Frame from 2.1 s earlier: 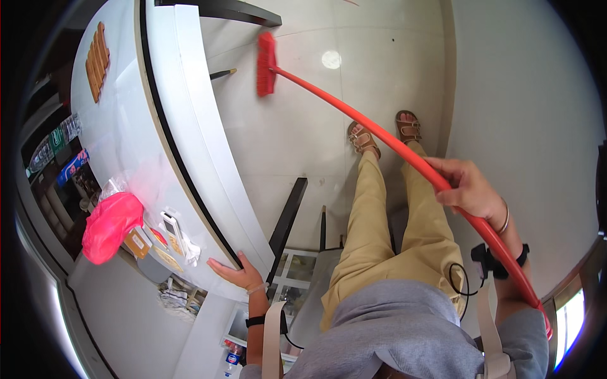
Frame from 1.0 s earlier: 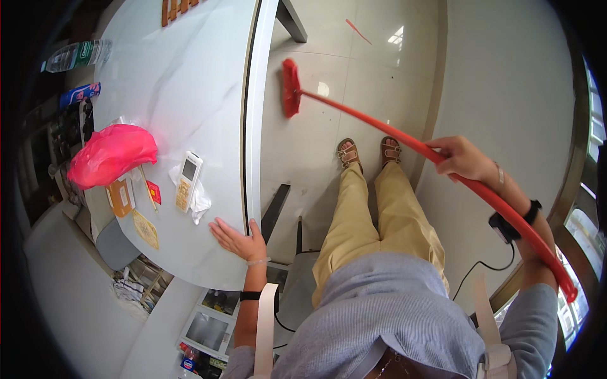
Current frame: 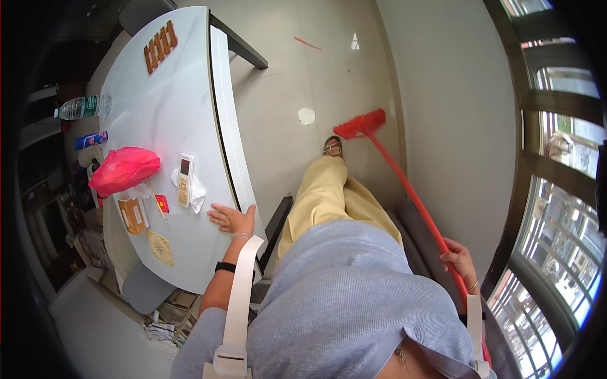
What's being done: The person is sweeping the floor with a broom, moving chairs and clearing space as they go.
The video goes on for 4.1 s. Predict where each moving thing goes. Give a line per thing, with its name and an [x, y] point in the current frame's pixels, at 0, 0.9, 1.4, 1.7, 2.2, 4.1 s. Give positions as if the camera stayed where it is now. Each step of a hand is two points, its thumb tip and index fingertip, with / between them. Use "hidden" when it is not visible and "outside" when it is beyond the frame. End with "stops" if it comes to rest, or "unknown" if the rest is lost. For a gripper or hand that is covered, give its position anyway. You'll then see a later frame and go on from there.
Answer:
red broom: [410, 191] [382, 112] [350, 48] [338, 8] outside outside
left hand: [252, 207]/[211, 206] [246, 167]/[231, 146] [282, 70]/[286, 55] [374, 38]/[386, 22] [458, 52]/[467, 52] outside
right hand: [442, 254]/[439, 237] [397, 135]/[395, 128] [367, 61]/[365, 61] [404, 7]/[389, 17] unknown

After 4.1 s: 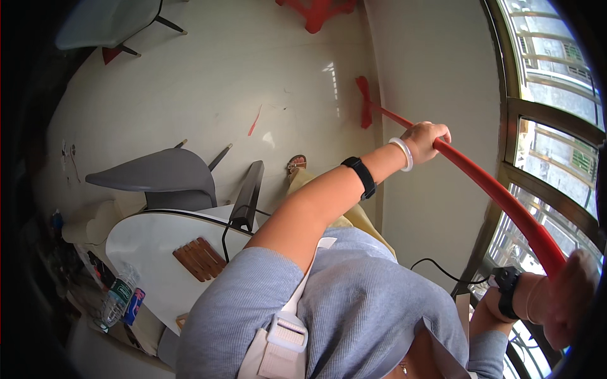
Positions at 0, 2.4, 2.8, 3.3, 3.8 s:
red broom: [410, 126] outside outside outside outside
left hand: [438, 142]/[440, 141] outside outside outside outside

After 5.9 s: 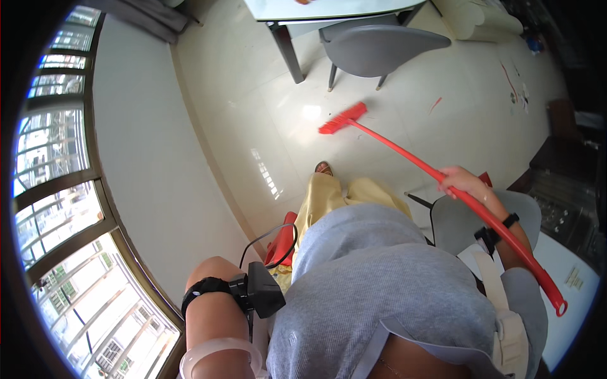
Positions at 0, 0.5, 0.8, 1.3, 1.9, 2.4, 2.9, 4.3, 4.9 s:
red broom: [413, 158] [367, 113] [434, 133] [484, 123] [356, 169] [464, 131] [474, 122] [383, 34] [465, 100]
dark gray chair: [377, 49] [377, 49] [377, 49] [377, 49] [377, 49] [377, 49] [382, 39] [324, 171] [283, 145]
right hand: [441, 186]/[433, 180] [383, 125]/[384, 125] [456, 146]/[457, 144] [508, 139]/[501, 135] [372, 172]/[367, 171] [485, 144]/[482, 141] [492, 139]/[488, 136] [396, 42]/[396, 45] [488, 112]/[486, 110]

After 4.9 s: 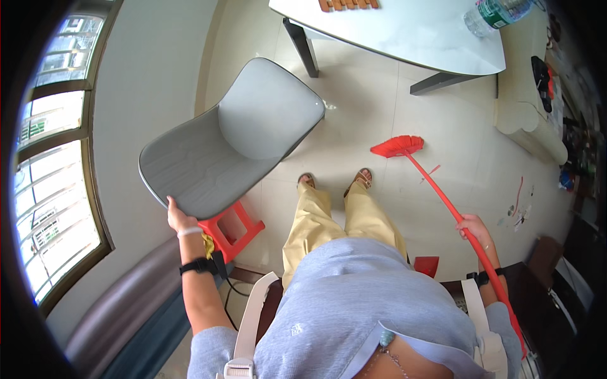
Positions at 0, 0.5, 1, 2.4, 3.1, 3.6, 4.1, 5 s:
red broom: [446, 199] [430, 184] [443, 97] [436, 230] [501, 266] [501, 270] [521, 246] [529, 238]
dark gray chair: [237, 140] [221, 56] [249, 50] stops
left hand: [169, 191]/[177, 190] [136, 84]/[142, 89] [248, 203]/[252, 197] [418, 243]/[432, 229] [487, 278]/[487, 276] [484, 279]/[486, 279] [504, 268]/[508, 268] [532, 257]/[535, 257]
right hand: [459, 226]/[458, 224] [444, 221]/[440, 213] [440, 104]/[437, 106] [460, 279]/[452, 266] [525, 363]/[517, 355] [525, 359]/[522, 349] [543, 355]/[542, 348] unknown

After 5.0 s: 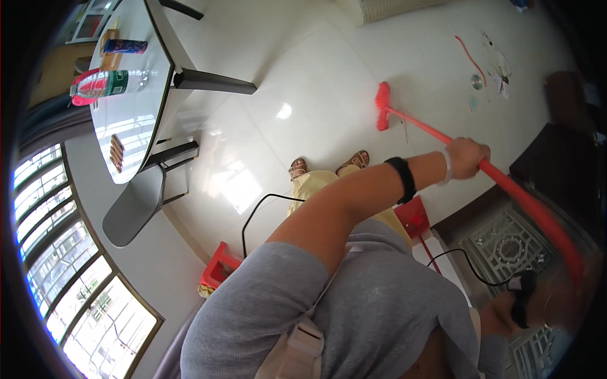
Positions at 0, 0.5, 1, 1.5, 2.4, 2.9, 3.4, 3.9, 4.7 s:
red broom: [444, 138] [352, 114] [324, 25] [216, 37] outside [367, 16] [388, 18] [454, 15] [503, 16]
left hand: [475, 164]/[482, 161] [376, 134]/[384, 128] [385, 55]/[395, 44] [248, 59]/[253, 53] [265, 2]/outside [410, 69]/[410, 67] [389, 68]/[400, 71] [450, 51]/[459, 52] [506, 42]/[512, 44]

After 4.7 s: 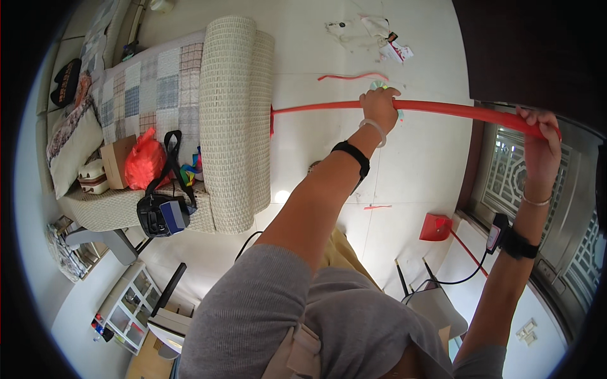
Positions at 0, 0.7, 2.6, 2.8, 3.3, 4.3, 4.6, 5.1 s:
red broom: [358, 104] [388, 138] [386, 314] [398, 293] [416, 337] [458, 314] [468, 303] [487, 250]
left hand: [388, 106]/[396, 96] [415, 150]/[425, 145] [369, 315]/[369, 316] [380, 281]/[381, 283] [394, 341]/[394, 342] [430, 312]/[430, 314] [446, 317]/[447, 318] [461, 255]/[462, 258]
right hand: [544, 128]/[539, 120] [558, 233]/[557, 224] outside [382, 372]/[387, 374] outside outside/[454, 378] outside [493, 332]/[496, 332]

